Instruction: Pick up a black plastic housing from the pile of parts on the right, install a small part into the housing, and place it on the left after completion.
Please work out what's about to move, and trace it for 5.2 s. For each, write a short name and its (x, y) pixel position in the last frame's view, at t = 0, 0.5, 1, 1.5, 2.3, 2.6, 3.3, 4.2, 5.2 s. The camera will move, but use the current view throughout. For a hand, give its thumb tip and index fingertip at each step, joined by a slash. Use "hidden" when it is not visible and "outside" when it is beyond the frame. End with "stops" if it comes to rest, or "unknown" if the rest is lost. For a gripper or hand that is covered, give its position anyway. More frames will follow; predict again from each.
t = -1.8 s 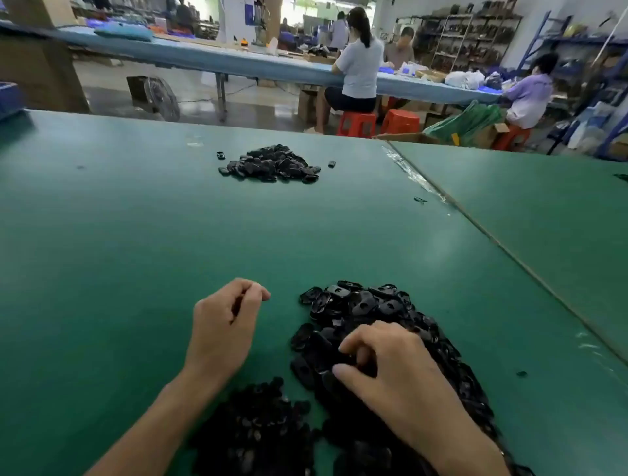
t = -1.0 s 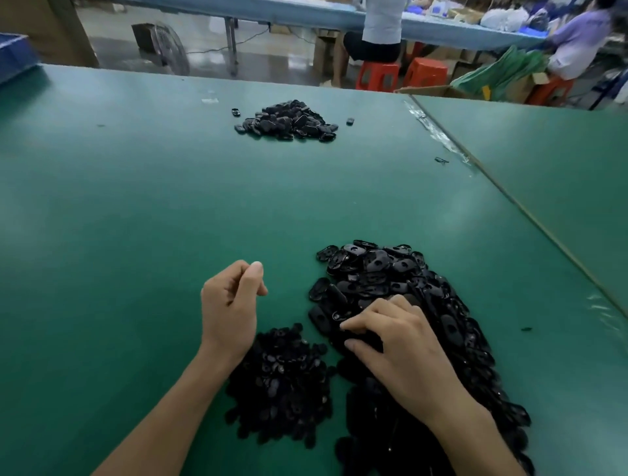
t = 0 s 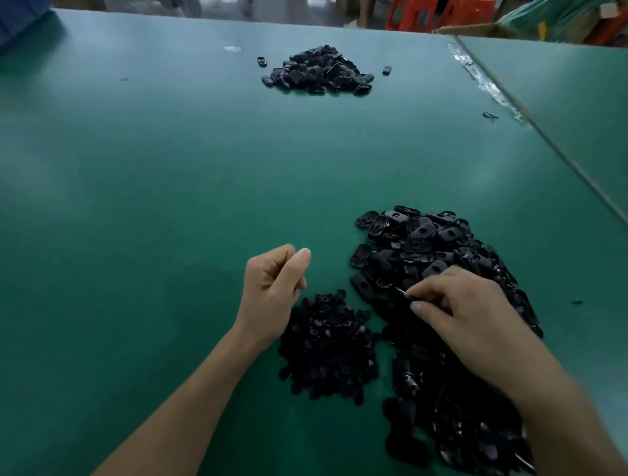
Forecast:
black oval plastic housing: hidden (403, 288) (354, 290) (345, 279) (325, 255) (325, 263) (324, 259) (321, 265) (327, 271)
small black plastic insert: hidden hidden hidden hidden hidden hidden (344, 262) (329, 265) (330, 271)
left hand: (307, 251)/(298, 288) (325, 259)/(317, 277) (352, 293)/(349, 282) (343, 281)/(346, 269) (314, 255)/(320, 243) (316, 258)/(320, 254) (316, 263)/(319, 251) (322, 270)/(326, 253) (326, 272)/(328, 260)
right hand: (410, 299)/(401, 294) (394, 293)/(386, 285) (353, 304)/(354, 284) (351, 294)/(347, 274) (344, 302)/(347, 284) (347, 301)/(344, 299) (344, 267)/(342, 260) (334, 264)/(332, 264) (336, 274)/(336, 249)

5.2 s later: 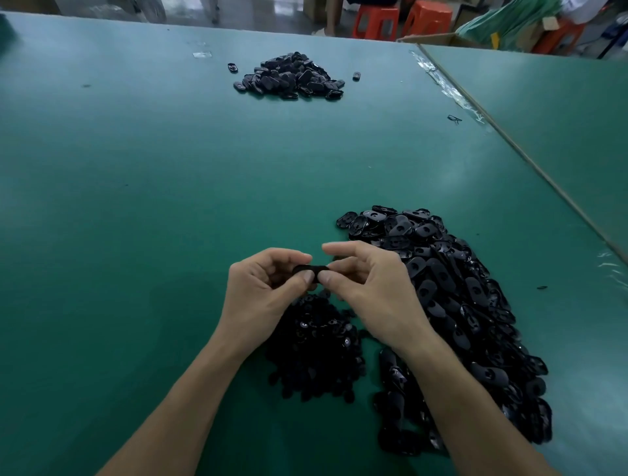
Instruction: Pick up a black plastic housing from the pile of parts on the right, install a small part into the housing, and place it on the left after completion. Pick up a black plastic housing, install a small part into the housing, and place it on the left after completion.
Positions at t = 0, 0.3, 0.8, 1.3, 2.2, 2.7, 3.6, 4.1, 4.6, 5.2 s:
black oval plastic housing: (311, 272) (312, 273) (314, 275) (305, 263) (268, 256) (244, 252) stops
black oval plastic housing: hidden hidden hidden hidden (394, 229) (327, 271) (294, 261) (300, 254) stops
small black plastic insert: (314, 272) (314, 273) (315, 275) (305, 263) (269, 255) (249, 251) hidden hidden hidden hidden
left hand: (310, 274)/(312, 262) (313, 275)/(313, 256) (316, 280)/(314, 267) (302, 265)/(301, 254) (268, 243)/(270, 245) (320, 268)/(318, 262) (303, 258)/(298, 246) (293, 254)/(289, 245) (291, 254)/(286, 245) (293, 259)/(291, 248)
right hand: (320, 275)/(318, 251) (319, 276)/(320, 270) (323, 277)/(324, 273) (346, 252)/(340, 238) (400, 225)/(394, 220) (332, 268)/(330, 260) (326, 289)/(322, 280) (320, 299)/(326, 299) (314, 311)/(317, 304) (319, 314)/(312, 304)

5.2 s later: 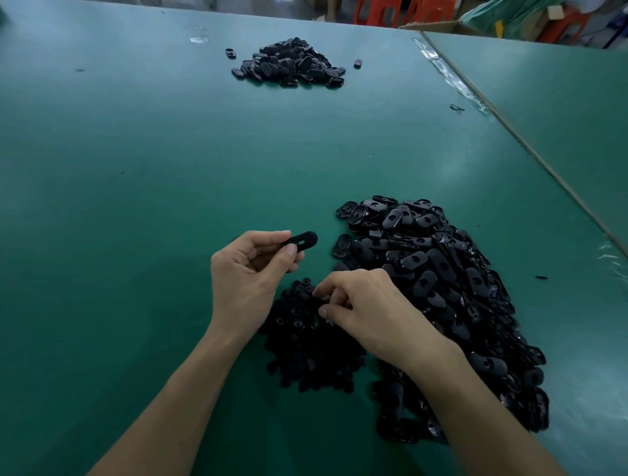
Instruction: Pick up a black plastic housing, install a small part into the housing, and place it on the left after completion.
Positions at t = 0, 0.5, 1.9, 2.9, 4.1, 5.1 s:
black oval plastic housing: (301, 242) (301, 244) (306, 249) (306, 259) (307, 258) (249, 241)
small black plastic insert: hidden (318, 308) (310, 249) (309, 258) (307, 258) (249, 241)
left hand: (292, 248)/(290, 237) (292, 248)/(290, 238) (303, 256)/(302, 241) (308, 261)/(303, 247) (305, 259)/(300, 249) (259, 233)/(255, 222)
right hand: (319, 304)/(311, 294) (318, 304)/(318, 307) (313, 254)/(312, 250) (317, 255)/(314, 249) (326, 253)/(313, 246) (354, 206)/(339, 195)

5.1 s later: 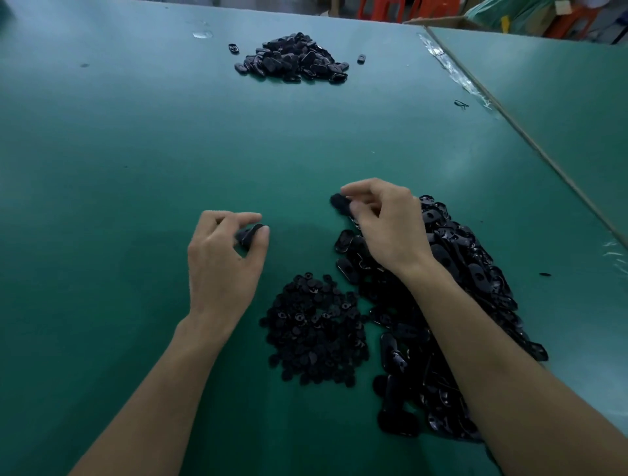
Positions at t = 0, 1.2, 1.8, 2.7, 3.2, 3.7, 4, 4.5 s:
black oval plastic housing: (343, 204) (298, 234) (298, 238) (307, 245) stops
small black plastic insert: hidden hidden (321, 268) (315, 242) (309, 245) stops
left hand: (262, 227)/(258, 217) (286, 233)/(288, 230) (287, 237)/(290, 231) (300, 245)/(300, 237) (307, 249)/(306, 239) (309, 254)/(309, 238) (305, 254)/(306, 238) (310, 257)/(308, 242)
right hand: (357, 202)/(342, 190) (313, 276)/(315, 268) (323, 263)/(317, 261) (316, 242)/(314, 236) (318, 243)/(306, 236) (319, 245)/(312, 243) (318, 247)/(308, 244) (317, 245)/(319, 248)

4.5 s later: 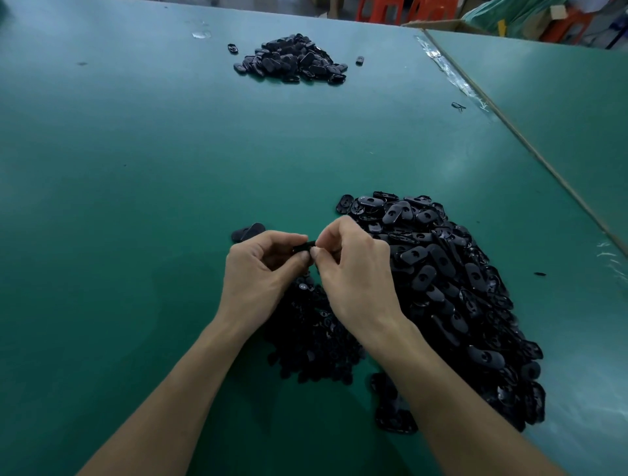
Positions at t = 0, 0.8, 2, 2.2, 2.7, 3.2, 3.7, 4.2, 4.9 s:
black oval plastic housing: (304, 248) (305, 249) (256, 243) (251, 241) stops
black oval plastic housing: hidden hidden (358, 242) (359, 243) (337, 227) (301, 240) (304, 240) (285, 230) (291, 228)
small black plastic insert: (310, 246) (308, 249) (257, 242) (257, 243) hidden hidden hidden hidden hidden
left hand: (309, 256)/(307, 241) (309, 254)/(303, 238) (260, 234)/(253, 224) (258, 236)/(247, 227) (301, 239)/(301, 235) (299, 238)/(296, 233) (302, 243)/(298, 232) (283, 231)/(286, 209) (286, 234)/(287, 222)
right hand: (316, 244)/(318, 247) (314, 250)/(311, 246) (357, 238)/(353, 229) (359, 240)/(356, 225) (327, 228)/(332, 234) (308, 239)/(312, 233) (314, 246)/(312, 240) (302, 272)/(305, 265) (301, 283)/(306, 281)

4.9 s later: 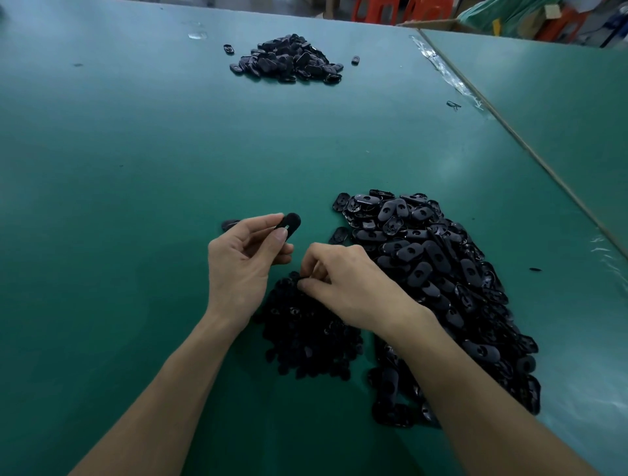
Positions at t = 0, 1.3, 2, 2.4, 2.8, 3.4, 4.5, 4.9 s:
black oval plastic housing: (287, 226) (297, 234) (300, 245) (301, 246) (304, 251) (307, 243) (264, 227) (245, 232)
small black plastic insert: (300, 280) (307, 237) (305, 244) (306, 244) (308, 250) (308, 243) (264, 227) (245, 231)
left hand: (282, 232)/(283, 220) (298, 245)/(296, 227) (304, 254)/(306, 232) (303, 255)/(306, 232) (307, 255)/(315, 241) (305, 249)/(305, 236) (261, 226)/(261, 212) (245, 227)/(238, 221)
right hand: (298, 280)/(303, 279) (312, 239)/(309, 237) (312, 244)/(307, 242) (314, 242)/(308, 239) (315, 247)/(313, 246) (312, 245)/(303, 234) (346, 245)/(336, 225) (331, 275)/(332, 238)

